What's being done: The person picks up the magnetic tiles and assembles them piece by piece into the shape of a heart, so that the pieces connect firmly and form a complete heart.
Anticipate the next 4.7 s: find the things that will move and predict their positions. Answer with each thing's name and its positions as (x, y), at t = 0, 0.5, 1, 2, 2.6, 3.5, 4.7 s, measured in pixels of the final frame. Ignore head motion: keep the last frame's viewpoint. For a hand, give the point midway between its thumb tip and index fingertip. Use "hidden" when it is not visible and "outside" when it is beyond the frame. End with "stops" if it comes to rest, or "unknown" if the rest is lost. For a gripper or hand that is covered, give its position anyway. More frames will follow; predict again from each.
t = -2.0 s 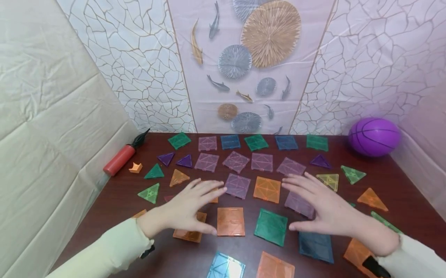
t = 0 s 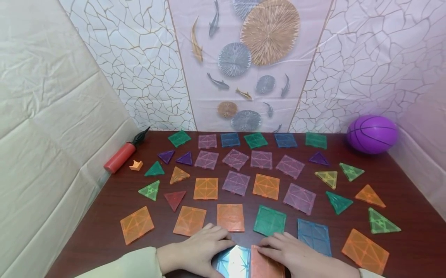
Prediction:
blue square magnetic tile: (233, 263) (234, 260) (235, 258) (235, 258) (235, 258) (235, 258) (236, 248)
orange square magnetic tile: (268, 263) (266, 261) (268, 259) (268, 259) (268, 259) (268, 259) (268, 250)
left hand: (237, 260) (238, 257) (239, 257) (240, 253) (241, 247) (237, 233) (241, 228)
right hand: (264, 262) (263, 256) (275, 219) (268, 224) (268, 229) (267, 229) (268, 212)

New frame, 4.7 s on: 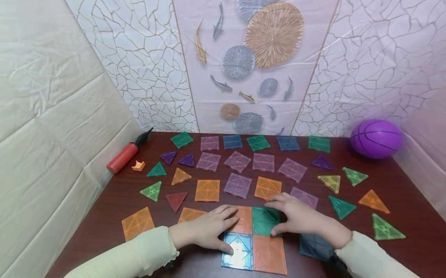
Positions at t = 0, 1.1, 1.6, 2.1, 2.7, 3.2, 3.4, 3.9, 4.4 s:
orange square magnetic tile: (268, 188) (268, 190) (268, 189) (267, 191) (266, 197) stops
right hand: (270, 216) (272, 187) (271, 186) (270, 187) (269, 194) (269, 198) stops

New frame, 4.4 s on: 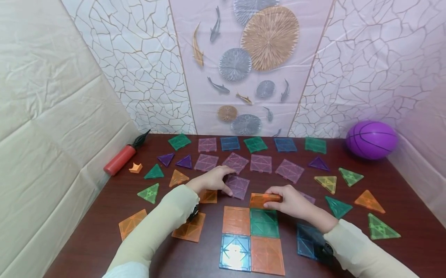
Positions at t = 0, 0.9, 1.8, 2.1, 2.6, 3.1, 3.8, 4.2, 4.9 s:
blue square magnetic tile: (236, 252) (236, 252) (236, 252) (236, 252) (236, 252) (236, 252) (236, 252) (235, 252) (237, 230)
orange square magnetic tile: (268, 255) (268, 255) (268, 255) (268, 255) (268, 255) (268, 255) (268, 255) (268, 255) (266, 231)
green square magnetic tile: (265, 222) (265, 222) (265, 222) (265, 222) (265, 222) (265, 222) (265, 222) (264, 223) (263, 204)
orange square magnetic tile: (236, 220) (236, 220) (236, 220) (236, 220) (236, 220) (236, 220) (236, 220) (236, 221) (237, 203)
orange square magnetic tile: (266, 201) (266, 201) (265, 200) (265, 200) (265, 201) (265, 201) (265, 201) (264, 201) (262, 185)
purple square magnetic tile: (237, 187) (236, 190) (237, 196) (237, 198) (237, 199) (237, 199) (237, 199) (236, 200) (237, 184)
purple square magnetic tile: (309, 199) (309, 199) (309, 199) (309, 199) (309, 199) (304, 201) (298, 202) stops
left hand: (240, 181) (240, 185) (239, 193) (240, 195) (242, 200) (238, 190) (243, 243) (242, 252) (243, 230)
right hand: (267, 201) (267, 201) (267, 201) (266, 200) (267, 201) (278, 199) (298, 198) stops

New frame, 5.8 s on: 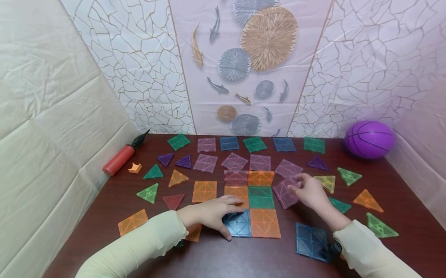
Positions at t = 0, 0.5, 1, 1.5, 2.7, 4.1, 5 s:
purple square magnetic tile: (288, 192) (285, 192) (283, 191) (277, 190) stops
orange square magnetic tile: (205, 192) (205, 192) (205, 192) (205, 192) (205, 192) (210, 188) (219, 190)
right hand: (296, 183) (292, 182) (286, 181) (279, 182) stops

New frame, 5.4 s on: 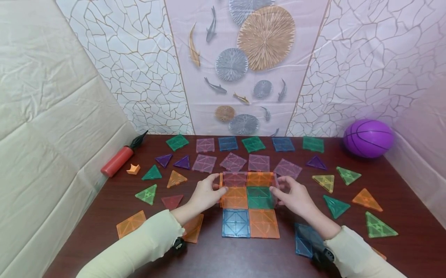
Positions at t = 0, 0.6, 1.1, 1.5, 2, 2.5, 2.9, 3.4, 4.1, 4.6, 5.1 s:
blue square magnetic tile: (309, 242) (309, 242) (309, 242) (311, 242) (308, 239) (304, 230) (299, 222) (293, 219) (290, 217) (285, 218) (281, 217)
right hand: (277, 183) (285, 187) (302, 225) (306, 238) (303, 237) (300, 219) (302, 209) (298, 206) (295, 204) (288, 204) (283, 204)

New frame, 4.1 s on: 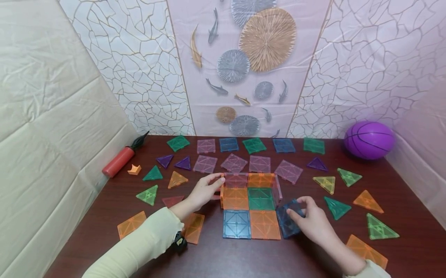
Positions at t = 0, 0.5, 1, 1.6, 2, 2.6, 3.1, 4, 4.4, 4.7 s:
orange square magnetic tile: (192, 228) (192, 228) (192, 228) (192, 228) (192, 228) (189, 228) (197, 215) (209, 215) (211, 216) (215, 217)
right hand: (296, 206) (289, 205) (284, 205) (281, 195) stops

